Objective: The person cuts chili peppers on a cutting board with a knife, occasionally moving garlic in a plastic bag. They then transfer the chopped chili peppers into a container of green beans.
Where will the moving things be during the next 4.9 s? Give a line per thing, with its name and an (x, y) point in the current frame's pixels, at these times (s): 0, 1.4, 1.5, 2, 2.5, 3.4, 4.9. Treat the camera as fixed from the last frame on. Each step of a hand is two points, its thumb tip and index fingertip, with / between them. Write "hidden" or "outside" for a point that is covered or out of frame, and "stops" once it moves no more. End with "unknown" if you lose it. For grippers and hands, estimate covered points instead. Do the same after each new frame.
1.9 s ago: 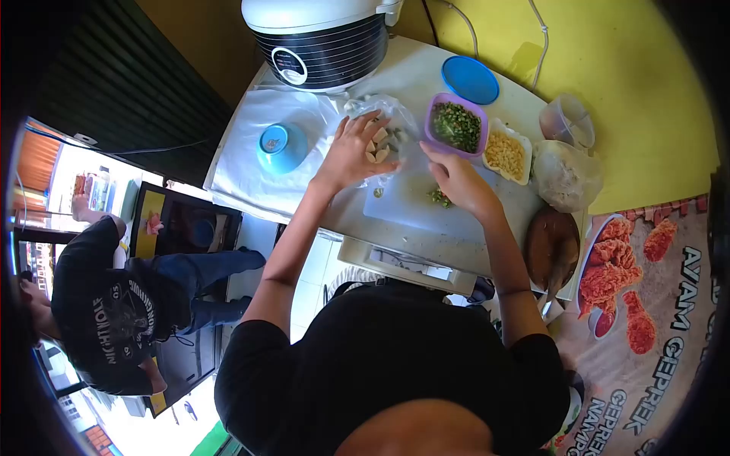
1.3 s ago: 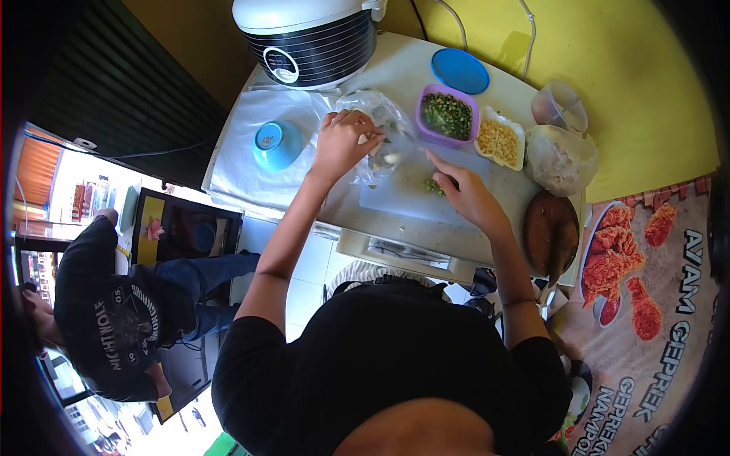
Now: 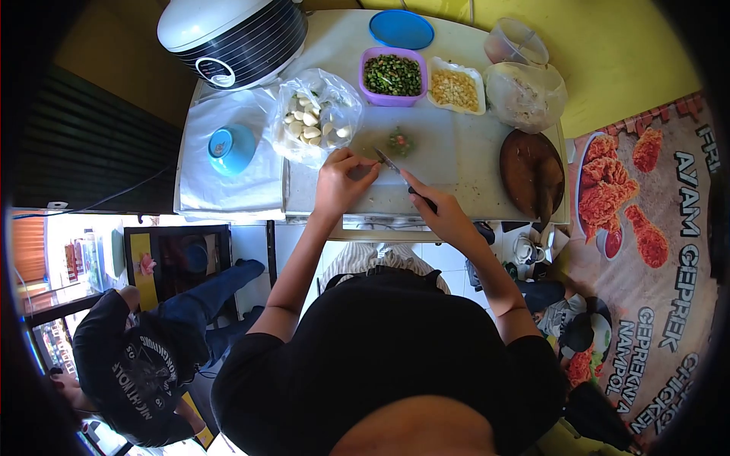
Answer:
black-handled knife: (401, 174) (415, 172) (412, 165) (399, 139) (402, 142) (590, 94) (411, 164)
green chili pepper: (374, 164) (376, 159) (376, 157) (378, 161) (385, 165) (390, 151) (385, 151)
left hand: (374, 168)/(370, 163) (372, 165)/(368, 159) (371, 165)/(368, 158) (376, 168)/(375, 158) (381, 170)/(380, 159) (390, 156)/(388, 147) (381, 155)/(376, 151)
right hand: (411, 200)/(404, 168) (417, 192)/(410, 161) (414, 183)/(409, 152) (393, 157)/(393, 165) (395, 163)/(395, 164) (570, 100)/(571, 94) (421, 187)/(412, 160)

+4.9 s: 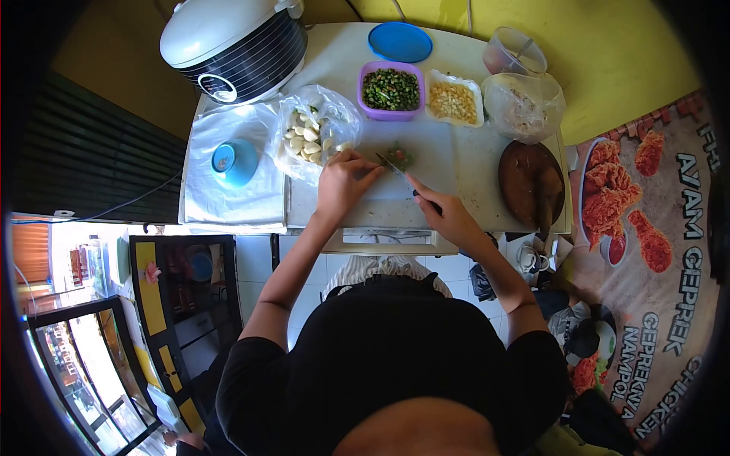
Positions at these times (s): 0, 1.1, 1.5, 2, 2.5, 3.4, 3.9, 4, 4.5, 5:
black-handled knife: (407, 179) (409, 186) (402, 186) (396, 185) (413, 178) (414, 181) (406, 176) (404, 176) (401, 170) (398, 165)
left hand: (378, 171)/(374, 166) (375, 172)/(369, 165) (375, 172)/(370, 167) (374, 172)/(370, 167) (376, 171)/(370, 165) (293, 132)/(295, 122) (295, 117)/(285, 105) (297, 115)/(287, 102) (289, 115)/(284, 111) (301, 123)/(286, 121)
right hand: (418, 202)/(408, 175) (418, 210)/(412, 179) (412, 210)/(403, 181) (408, 211)/(401, 180) (416, 198)/(414, 169) (420, 200)/(417, 172) (412, 197)/(408, 168) (411, 197)/(405, 168) (408, 187)/(401, 159) (404, 180)/(395, 151)

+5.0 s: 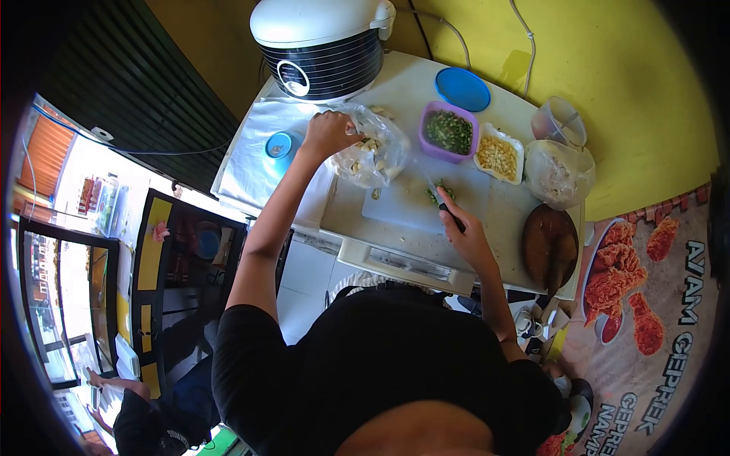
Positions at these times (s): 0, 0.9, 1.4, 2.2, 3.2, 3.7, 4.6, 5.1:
black-handled knife: (439, 201) (452, 214) (447, 217) stops
green chili pepper: (363, 137) (423, 201) stops
left hand: (360, 138)/(346, 131) (417, 210)/(418, 202) (424, 205)/(422, 198) (423, 205)/(423, 198) (423, 203)/(422, 198) (423, 203)/(423, 196) (424, 207)/(422, 201) (424, 208)/(422, 201)
right hand: (441, 215)/(440, 187) (455, 233)/(453, 208) (448, 242)/(451, 213) (451, 238)/(448, 208) (445, 241)/(447, 211) (442, 244)/(442, 213) (449, 241)/(451, 212) (449, 246)/(446, 217)

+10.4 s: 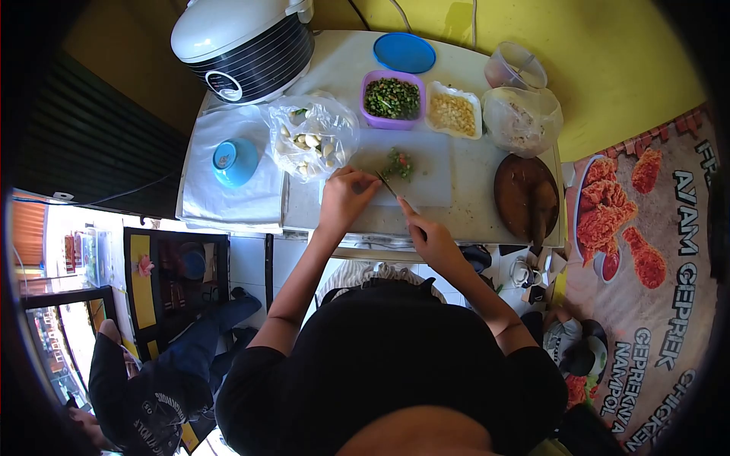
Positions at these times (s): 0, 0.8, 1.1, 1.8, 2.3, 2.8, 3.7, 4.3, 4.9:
black-handled knife: (397, 197) (428, 185) (431, 178) (419, 163) (408, 180) (393, 194) (411, 186) (408, 193) (412, 205)
green chili pepper: hidden hidden hidden hidden hidden (305, 122) (379, 181) stops
left hand: (376, 184)/(372, 180) (371, 179)/(365, 164) (301, 140)/(296, 125) (302, 115)/(297, 103) (302, 131)/(302, 125) (301, 131)/(297, 125) (376, 191)/(373, 186) (378, 183)/(375, 174) (380, 182)/(375, 179)
right hand: (409, 227)/(400, 200) (430, 202)/(430, 174) (432, 195)/(432, 166) (424, 183)/(421, 153) (412, 195)/(406, 165) (406, 215)/(395, 189) (417, 209)/(413, 182) (415, 217)/(410, 186) (419, 225)/(414, 195)

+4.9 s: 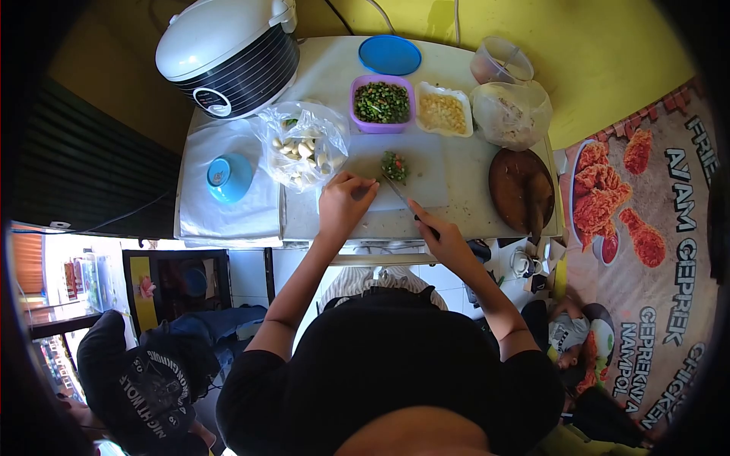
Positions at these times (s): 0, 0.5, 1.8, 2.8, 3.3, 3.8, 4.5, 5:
black-handled knife: (409, 207) (401, 193) (396, 195) (395, 197) (390, 193) (424, 197) (421, 193) (416, 192)
left hand: (375, 187)/(370, 184) (373, 187)/(369, 183) (373, 187)/(368, 182) (372, 187)/(367, 181) (370, 187)/(366, 181) (379, 177)/(376, 173) (399, 191)/(386, 146) (403, 181)/(400, 165)
right hand: (417, 227)/(410, 197) (411, 218)/(402, 188) (407, 221)/(399, 191) (407, 221)/(397, 192) (403, 221)/(392, 192) (426, 214)/(423, 186) (423, 207)/(421, 180) (416, 205)/(416, 177)

